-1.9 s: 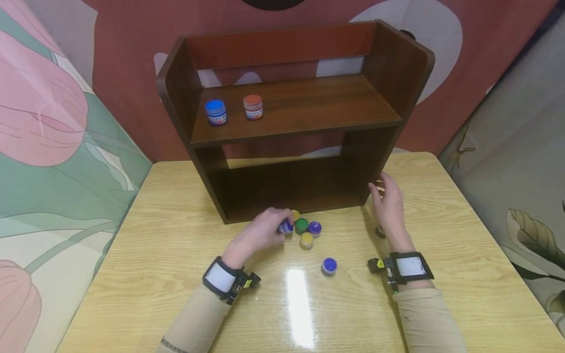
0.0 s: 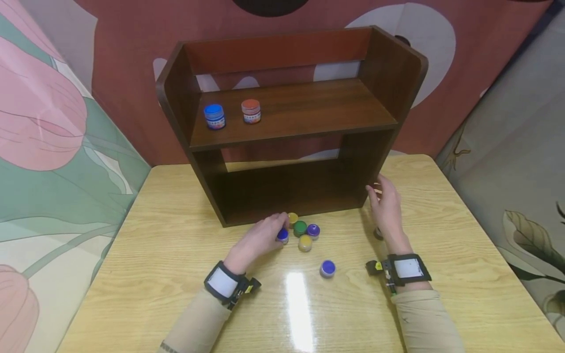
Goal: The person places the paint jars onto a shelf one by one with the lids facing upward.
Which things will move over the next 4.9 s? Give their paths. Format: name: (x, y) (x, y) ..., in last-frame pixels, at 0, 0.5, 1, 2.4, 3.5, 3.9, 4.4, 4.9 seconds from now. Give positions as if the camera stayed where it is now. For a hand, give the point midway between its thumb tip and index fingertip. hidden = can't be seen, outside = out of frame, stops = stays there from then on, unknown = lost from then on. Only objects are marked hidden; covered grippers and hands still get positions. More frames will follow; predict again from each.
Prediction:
dark blue paint jar: (282, 235) (282, 233) (287, 211) (287, 205) (292, 183) (294, 171) (293, 150) (294, 138)
left hand: (290, 238) (289, 236) (292, 214) (293, 208) (298, 187) (301, 175) (298, 156) (300, 142)

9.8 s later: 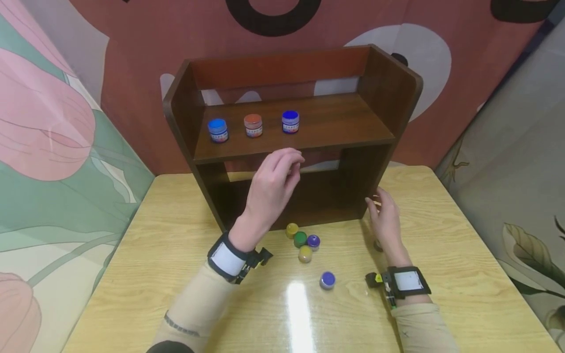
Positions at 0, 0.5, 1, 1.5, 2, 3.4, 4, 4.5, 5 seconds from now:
light yellow paint jar: (305, 254) (305, 254) (305, 254) (305, 254) (305, 251) (306, 248) (303, 240) stops
left hand: (303, 163) (302, 193) (304, 218) (311, 245) (315, 252) (315, 252) (314, 238) stops

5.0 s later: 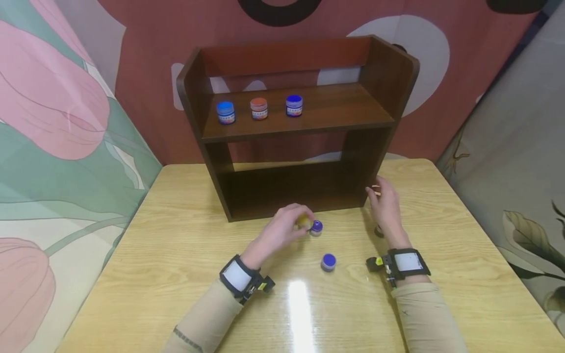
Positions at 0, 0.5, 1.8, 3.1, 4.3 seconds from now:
light yellow paint jar: (305, 224) (302, 216) (310, 177) (322, 134) (326, 115)
left hand: (313, 225) (312, 217) (318, 181) (330, 135) (334, 116)

